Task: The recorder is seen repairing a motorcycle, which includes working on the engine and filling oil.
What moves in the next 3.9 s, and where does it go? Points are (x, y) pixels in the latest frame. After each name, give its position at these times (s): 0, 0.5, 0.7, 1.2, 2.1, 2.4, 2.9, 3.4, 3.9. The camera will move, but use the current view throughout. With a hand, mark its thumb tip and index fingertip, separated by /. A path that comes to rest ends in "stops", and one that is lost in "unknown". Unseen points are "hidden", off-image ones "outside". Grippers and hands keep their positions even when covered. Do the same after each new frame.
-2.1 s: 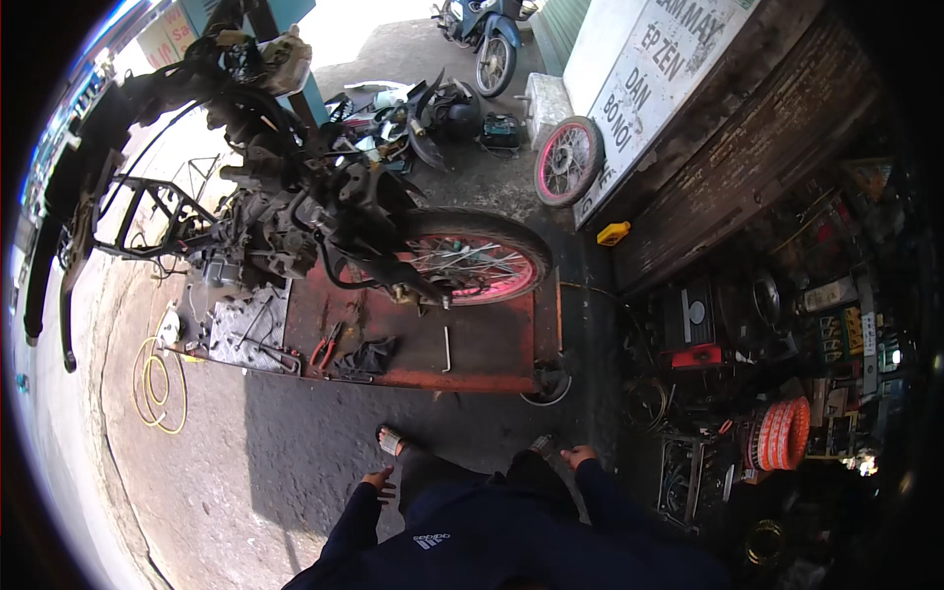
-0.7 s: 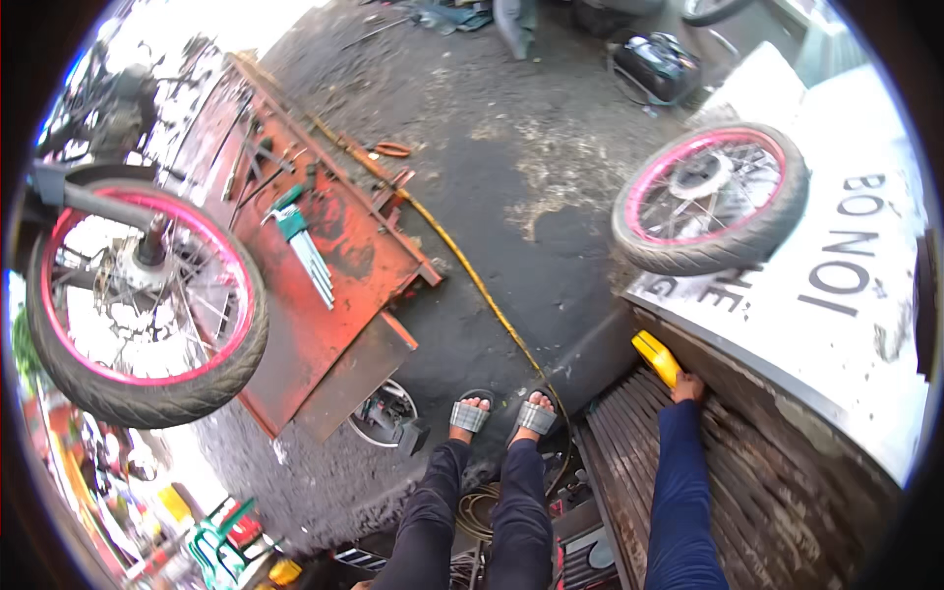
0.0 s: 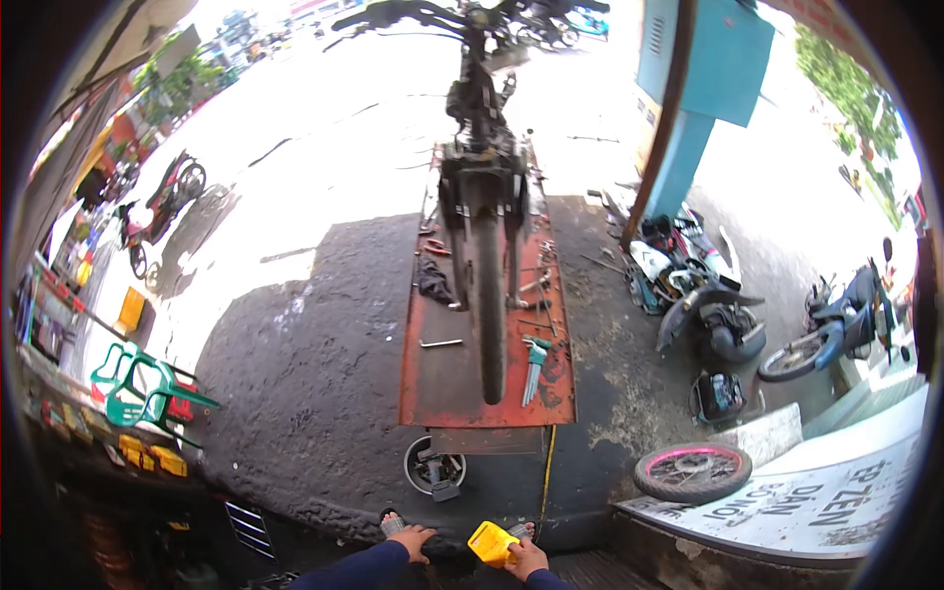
yellow oil bottle: (493, 544) (281, 502) (244, 459) (234, 314) (308, 173) (345, 142) (375, 92) (387, 89) (404, 84)
yellow bottle cap: hidden hidden (247, 440) (227, 302) (307, 157) (347, 129) (392, 88) (425, 150) (432, 141)
translucent plastic funnel: hidden hidden hidden hidden (433, 130) (433, 130) (433, 130) (439, 159) (441, 146)
left hand: (427, 561)/(434, 531) (287, 513)/(288, 473) (228, 469)/(227, 432) (174, 310)/(176, 281) (293, 143)/(300, 133) (338, 122)/(355, 107) (389, 95)/(398, 91) (446, 152)/(435, 161) (455, 138)/(451, 154)
right hand: (505, 566)/(510, 551) (264, 516)/(241, 500) (221, 474)/(210, 436) (204, 324)/(209, 302) (293, 170)/(308, 164) (336, 145)/(355, 140) (374, 133)/(385, 139) (380, 135)/(381, 142) (389, 148)/(396, 151)

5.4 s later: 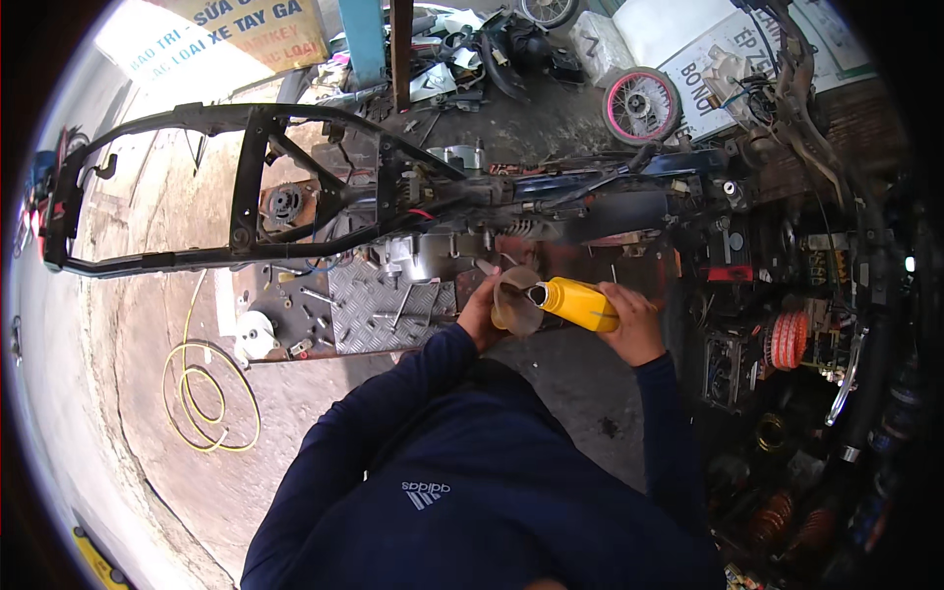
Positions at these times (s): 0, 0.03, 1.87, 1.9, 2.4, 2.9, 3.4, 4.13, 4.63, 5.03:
yellow oil bottle: (578, 305) (578, 304) (587, 309) (587, 310) (590, 311) (590, 311) (592, 315) stops
translucent plastic funnel: (516, 298) (516, 297) (527, 303) stops
left hand: (495, 266)/(527, 276) (495, 266)/(528, 276) (505, 270)/(540, 283) (506, 270)/(540, 283) (508, 273)/(542, 285) stops
right hand: (602, 321)/(604, 285) (602, 321)/(604, 285) (610, 328)/(611, 289) (610, 328)/(611, 289) (612, 329)/(612, 290) (612, 330)/(612, 291) (614, 334)/(615, 294) stops

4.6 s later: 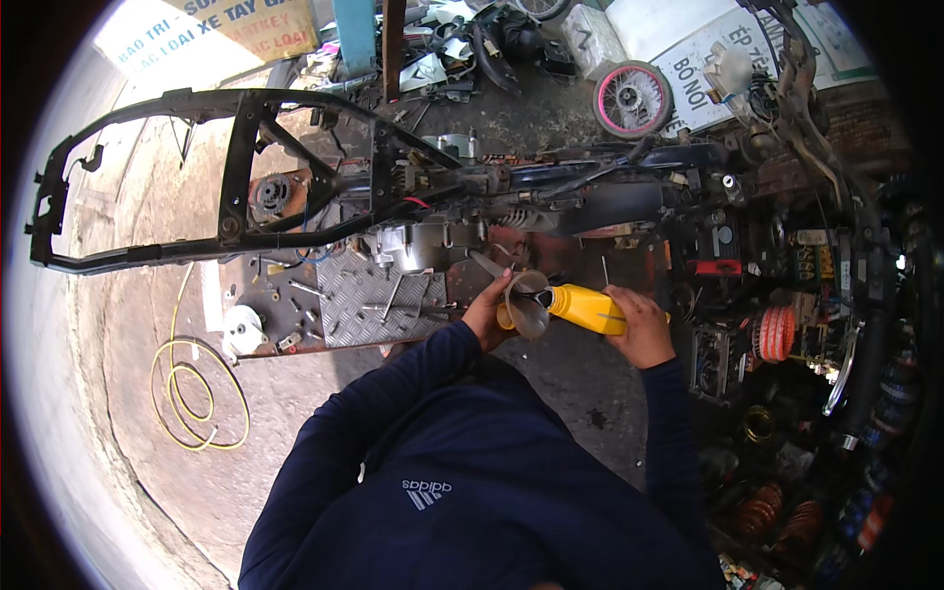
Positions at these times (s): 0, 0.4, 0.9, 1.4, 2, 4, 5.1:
yellow oil bottle: (593, 310) (595, 310) (597, 309) (599, 309) hidden (607, 307) (612, 312)

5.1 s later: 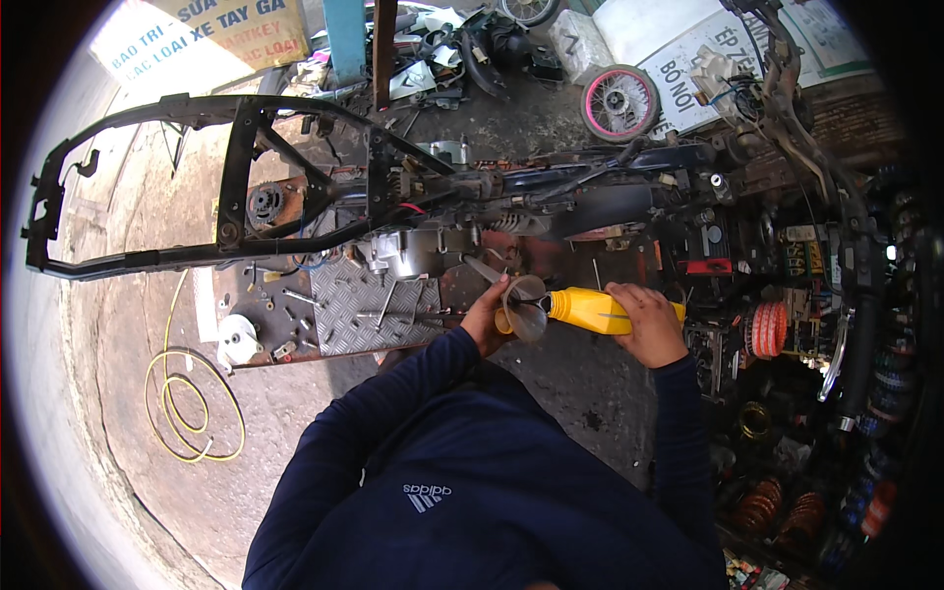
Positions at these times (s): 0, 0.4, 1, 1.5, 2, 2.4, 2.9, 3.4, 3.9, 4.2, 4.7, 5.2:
yellow oil bottle: (606, 311) (607, 313) (609, 312) (611, 311) (610, 309) (611, 308) (611, 305) (606, 297) (606, 291) (605, 284) stops

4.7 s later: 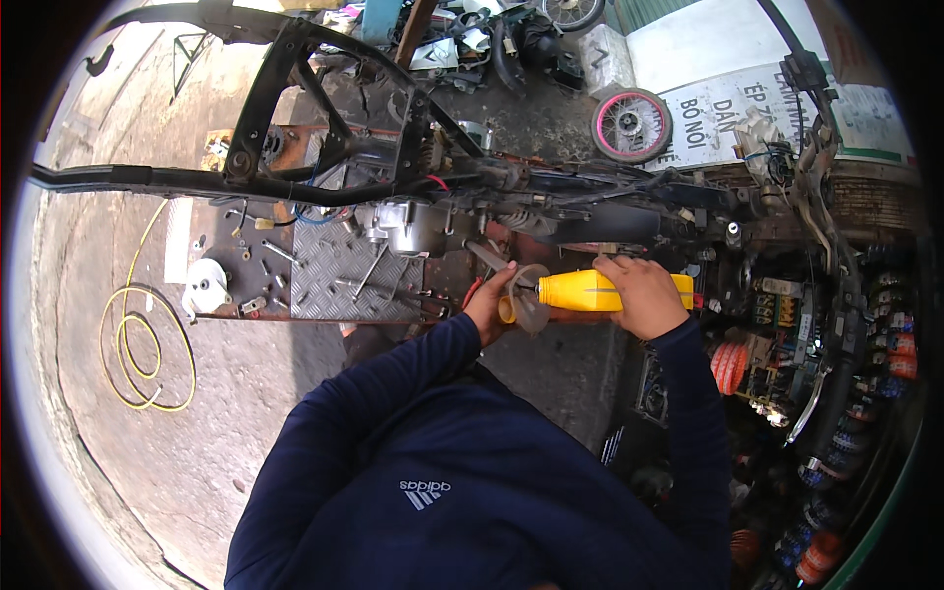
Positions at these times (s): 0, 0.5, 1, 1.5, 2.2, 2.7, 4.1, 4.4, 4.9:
yellow oil bottle: (611, 291) (608, 295) (617, 294) (619, 286) (618, 287) (626, 289) (634, 278) (630, 277) (617, 278)
right hand: (619, 307)/(603, 264) (621, 305)/(595, 254) (616, 287)/(589, 266) (616, 277)/(590, 260) (611, 272)/(591, 265) (618, 274)/(598, 264) (635, 268)/(600, 246) (625, 267)/(598, 250) (608, 265)/(592, 261)

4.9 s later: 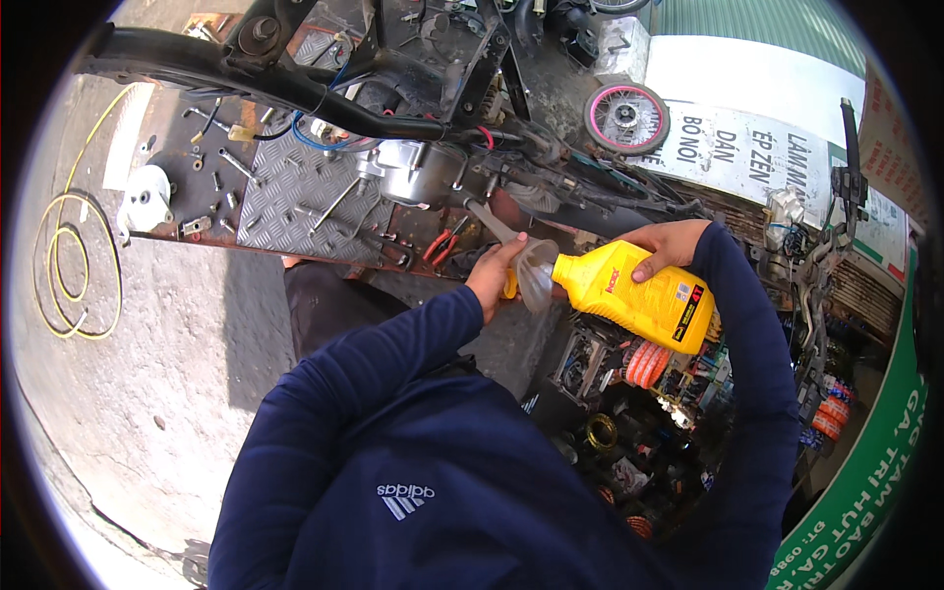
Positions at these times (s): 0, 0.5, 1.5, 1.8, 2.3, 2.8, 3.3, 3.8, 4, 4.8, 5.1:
yellow oil bottle: (634, 294) (627, 292) (666, 302) (674, 307) (678, 307) (677, 306) (634, 302) (583, 308) (570, 307) (580, 313) (581, 306)
yellow bottle cap: (510, 283) (498, 281) (497, 273) (496, 272) (497, 272) (498, 273) (494, 273) (485, 273) stops
translucent plastic funnel: (533, 270) (522, 270) (521, 262) (521, 262) (522, 261) (523, 261) (518, 261) (509, 260) stops
left hand: (522, 233)/(533, 249) (511, 232)/(529, 245) (513, 230)/(528, 241) (511, 231)/(525, 241) (511, 231)/(525, 240) (513, 231)/(528, 241) (508, 229)/(524, 241) (503, 229)/(520, 244) stops
right hand: (635, 281)/(607, 264) (622, 279)/(596, 259) (614, 302)/(621, 261) (629, 304)/(630, 263) (632, 307)/(632, 267) (630, 297)/(629, 266) (609, 300)/(605, 259) (585, 329)/(605, 291) (570, 333)/(599, 305) (574, 329)/(607, 315) (573, 324)/(609, 310)

